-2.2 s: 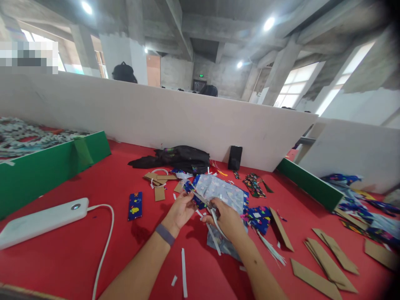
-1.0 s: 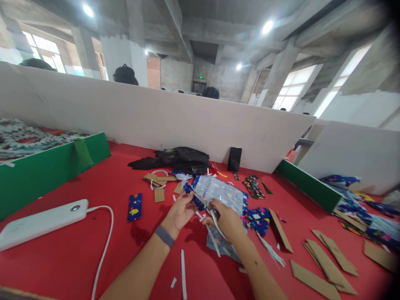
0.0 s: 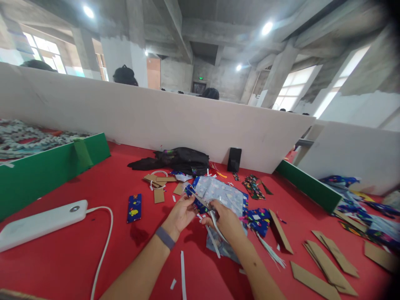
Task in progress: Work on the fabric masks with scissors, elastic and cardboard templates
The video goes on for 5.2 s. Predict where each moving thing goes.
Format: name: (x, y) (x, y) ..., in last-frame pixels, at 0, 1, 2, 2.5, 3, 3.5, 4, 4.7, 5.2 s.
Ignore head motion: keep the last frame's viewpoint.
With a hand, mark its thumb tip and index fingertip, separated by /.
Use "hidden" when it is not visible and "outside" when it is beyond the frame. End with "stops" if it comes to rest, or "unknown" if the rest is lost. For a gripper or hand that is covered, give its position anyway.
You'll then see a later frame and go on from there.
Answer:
blue patterned fabric mask piece: (194, 197) (197, 200) (196, 200) (197, 202) (197, 202) (198, 202) (198, 204) stops

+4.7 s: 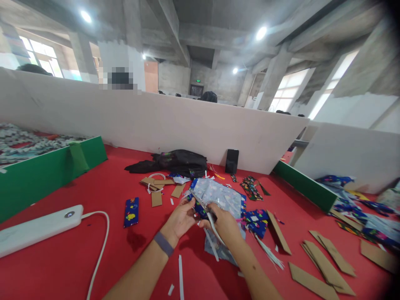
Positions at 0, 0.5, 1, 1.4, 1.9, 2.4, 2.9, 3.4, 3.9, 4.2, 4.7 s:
silver scissors: (206, 210) (206, 210) (207, 209) (207, 210) (213, 203) (231, 201) (222, 205) (220, 206) (217, 205) (220, 203) (225, 200)
blue patterned fabric mask piece: (196, 206) (197, 208) (197, 207) (198, 207) (199, 211) (211, 206) (205, 208) (204, 211) (198, 217) (204, 216) (209, 214)
left hand: (197, 198)/(197, 198) (197, 200)/(199, 199) (197, 200)/(199, 199) (197, 200)/(200, 199) (202, 202)/(202, 199) (203, 206)/(200, 190) (208, 205)/(209, 199) (206, 204)/(208, 202) (203, 202)/(203, 198) (212, 211)/(208, 201) (216, 218)/(218, 216)
right hand: (200, 218)/(207, 212) (202, 219)/(207, 211) (202, 218)/(207, 211) (202, 219)/(208, 211) (205, 214)/(210, 206) (218, 206)/(223, 199) (212, 211)/(216, 205) (209, 211)/(214, 205) (212, 212)/(215, 204) (210, 211)/(214, 203) (214, 205)/(217, 202)

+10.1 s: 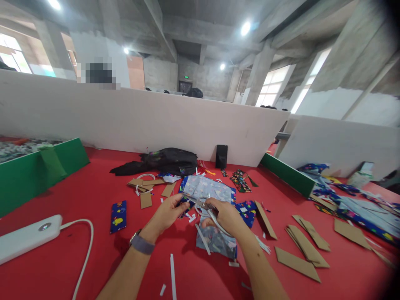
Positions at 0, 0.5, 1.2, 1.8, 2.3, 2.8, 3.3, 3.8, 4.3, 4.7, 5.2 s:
silver scissors: (204, 207) (205, 206) (205, 207) (205, 208) (205, 209) (205, 209) (205, 210) (208, 204) (208, 202) (219, 195) (211, 198)
blue patterned fabric mask piece: (186, 203) (187, 203) (187, 203) (190, 208) (190, 208) (190, 208) (189, 207) (191, 207) (195, 210) (195, 196) (187, 196)
left hand: (191, 203)/(191, 205) (192, 204)/(191, 205) (192, 204)/(195, 201) (194, 209)/(195, 210) (194, 210)/(195, 212) (193, 210)/(192, 214) (194, 210)/(194, 212) (194, 210)/(196, 210) (199, 218)/(201, 201) (188, 197)/(181, 182) (194, 200)/(196, 196)
right hand: (202, 219)/(205, 207) (204, 220)/(206, 206) (205, 219)/(207, 209) (203, 222)/(205, 209) (202, 224)/(205, 210) (203, 225)/(205, 211) (203, 225)/(205, 212) (203, 218)/(206, 206) (202, 213)/(202, 202) (209, 200)/(213, 193) (200, 205)/(205, 197)

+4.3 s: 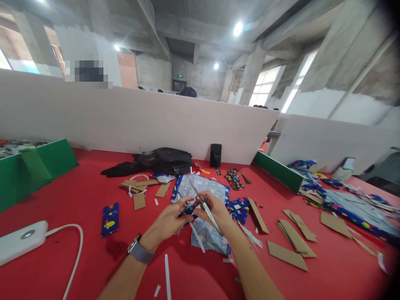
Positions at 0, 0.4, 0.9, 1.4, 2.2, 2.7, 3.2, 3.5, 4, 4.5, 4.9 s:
silver scissors: (202, 201) (212, 193) (205, 197) (197, 201) (191, 202) stops
blue patterned fabric mask piece: (189, 209) (189, 195) (181, 195) (176, 194) (165, 187) stops
left hand: (193, 217)/(195, 200) (181, 197)/(174, 182) (188, 200)/(189, 195) (180, 195)/(182, 192) (173, 190)/(172, 188) (176, 192)/(174, 187) (178, 195)/(177, 188) stops
right hand: (196, 212)/(196, 201) (203, 199)/(206, 191) (194, 204)/(199, 196) (190, 210)/(189, 203) (189, 215)/(193, 204) (188, 216)/(192, 206) (188, 218)/(191, 208) (186, 217)/(191, 208) stops

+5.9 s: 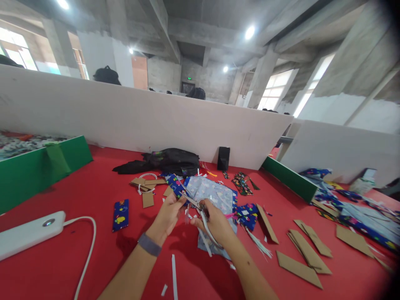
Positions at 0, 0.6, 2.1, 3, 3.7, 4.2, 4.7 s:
blue patterned fabric mask piece: (177, 187) (178, 188) (182, 191) (182, 191) (181, 194) (184, 196) (184, 196)

